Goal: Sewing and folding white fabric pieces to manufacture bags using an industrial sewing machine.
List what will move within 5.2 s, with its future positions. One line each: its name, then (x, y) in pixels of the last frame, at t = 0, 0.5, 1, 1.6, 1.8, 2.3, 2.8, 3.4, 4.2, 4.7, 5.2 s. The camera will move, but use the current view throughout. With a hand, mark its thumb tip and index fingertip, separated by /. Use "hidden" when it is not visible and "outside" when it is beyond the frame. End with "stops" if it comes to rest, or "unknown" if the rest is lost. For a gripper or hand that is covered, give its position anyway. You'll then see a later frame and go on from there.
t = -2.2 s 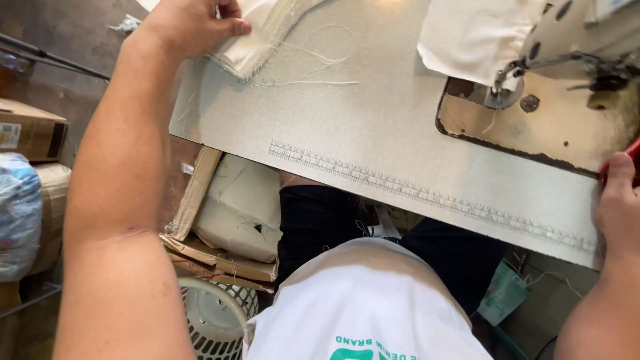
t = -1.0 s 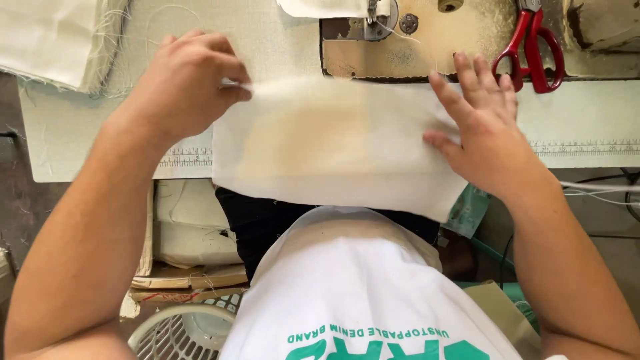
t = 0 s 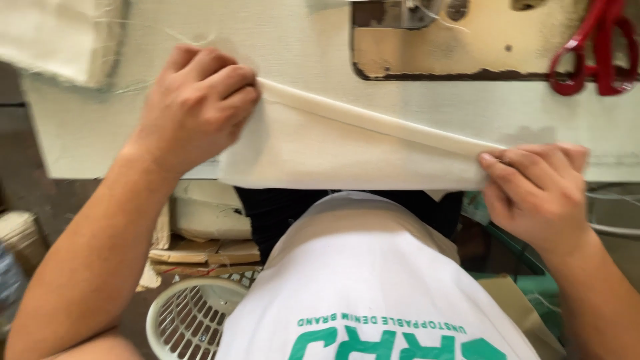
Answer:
white fabric piece: (350, 145) (349, 150) (357, 142) (361, 136) (354, 129) (344, 143) (325, 153) (358, 127) (354, 98) (354, 98) (351, 108)
left hand: (253, 87)/(252, 96) (259, 92)/(256, 79) (252, 60)/(260, 52) (251, 42)/(256, 41) (252, 28)/(259, 31) (235, 37)/(246, 61) (344, 76)/(290, 47) (411, 133)/(420, 78) (411, 107)/(415, 30) (413, 96)/(413, 18) (411, 96)/(413, 21)
right hand: (495, 164)/(485, 164) (495, 156)/(495, 151) (499, 144)/(499, 134) (503, 138)/(512, 133) (503, 135)/(507, 133) (492, 161)/(489, 171) (414, 231)/(405, 225) (425, 115)/(438, 81) (405, 73)/(411, 16) (408, 59)/(411, 19) outside

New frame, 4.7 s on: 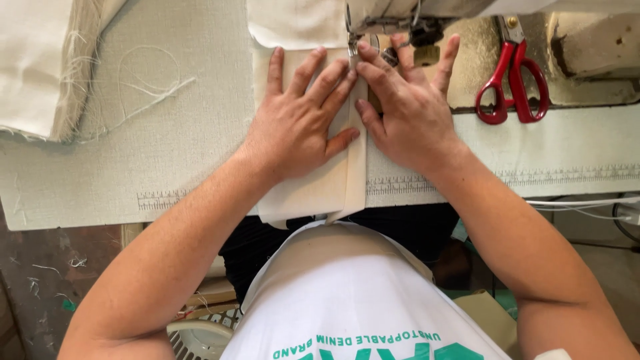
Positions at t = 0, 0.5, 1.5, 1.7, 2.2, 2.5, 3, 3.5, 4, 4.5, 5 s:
white fabric piece: (312, 135) (310, 144) (306, 160) (300, 165) (308, 159) (309, 171) (316, 180) (317, 167) (319, 173) (323, 157) (323, 153)
left hand: (362, 131)/(356, 66) (361, 131)/(357, 68) (347, 316)/(346, 275) (342, 282)/(335, 248) (340, 225)/(319, 176) (337, 226)/(310, 162) (341, 168)/(340, 138) (352, 165)/(358, 126) (368, 191)/(375, 142) (373, 184)/(367, 130) (368, 151)/(365, 104)
right hand: (356, 100)/(354, 67) (603, 96)/(637, 85) (346, 224)/(345, 220) (343, 231)/(340, 225) (345, 249)/(338, 249) (378, 188)/(370, 185) (356, 206)/(359, 210) (370, 206)/(354, 202) (371, 236)/(359, 233) (381, 228)/(368, 223) (376, 190)/(361, 184)

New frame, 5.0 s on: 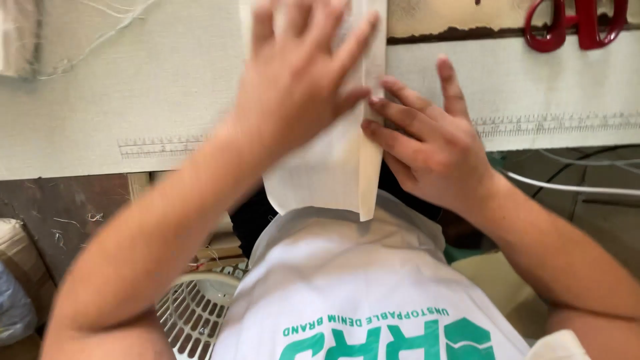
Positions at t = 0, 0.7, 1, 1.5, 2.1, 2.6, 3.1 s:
white fabric piece: (320, 90) (308, 162) (315, 168) (326, 66) (324, 22) (298, 69) outside
left hand: (376, 88)/(374, 21) (366, 203)/(342, 114) (365, 129)/(353, 81) (377, 152)/(373, 86) (376, 97)/(373, 32) (373, 127)/(365, 75) (372, 143)/(369, 78)
right hand: (384, 136)/(365, 128) (384, 197)/(365, 187) (386, 199)/(367, 188) (383, 196)/(368, 186) (390, 145)/(366, 132) (393, 162)/(370, 148) (394, 167)/(370, 152)

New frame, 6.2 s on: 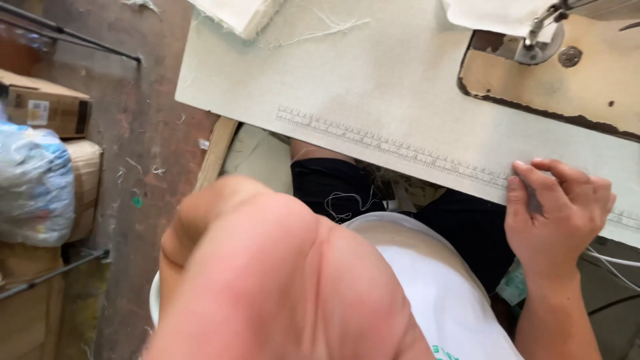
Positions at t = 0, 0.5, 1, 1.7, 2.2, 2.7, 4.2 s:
right hand: (516, 170)/(518, 168) (516, 170)/(516, 163) (515, 170)/(515, 168) (522, 174)/(526, 165) (521, 166)/(523, 162) (526, 191)/(532, 182) (464, 221)/(463, 216)

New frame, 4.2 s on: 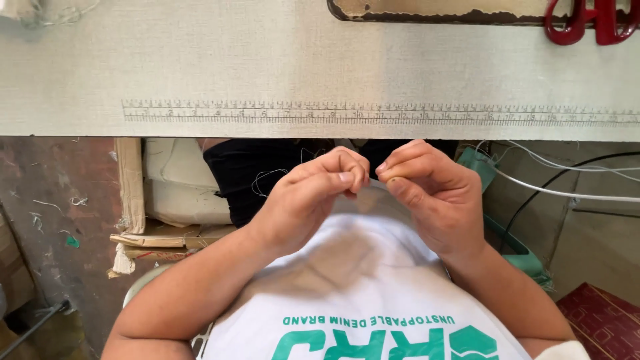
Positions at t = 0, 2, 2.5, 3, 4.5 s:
white fabric piece: hidden (310, 69) (315, 75) (307, 69) (333, 53)
left hand: (349, 180)/(353, 190) (321, 74)/outside unknown

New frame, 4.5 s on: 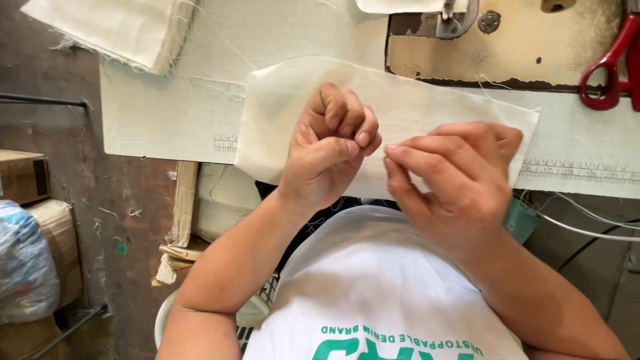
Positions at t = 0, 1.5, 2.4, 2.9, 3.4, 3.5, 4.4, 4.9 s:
white fabric piece: (385, 125) (382, 131) (374, 142) (372, 146) (374, 146) (375, 144) (371, 146) (338, 148)
left hand: (357, 151)/(328, 127) (302, 74)/(311, 66) (297, 63)/(293, 76) (291, 62)/(278, 79) (274, 74)/(273, 74) (272, 71)/(274, 74) (274, 74)/(270, 93) (340, 99)/(323, 79)
right hand: (388, 148)/(393, 155) (518, 157)/(503, 162) (524, 132)/(509, 134) (515, 145)/(520, 145) (517, 146)/(523, 132) (519, 146)/(521, 132) (515, 157)/(508, 168) (436, 220)/(425, 219)

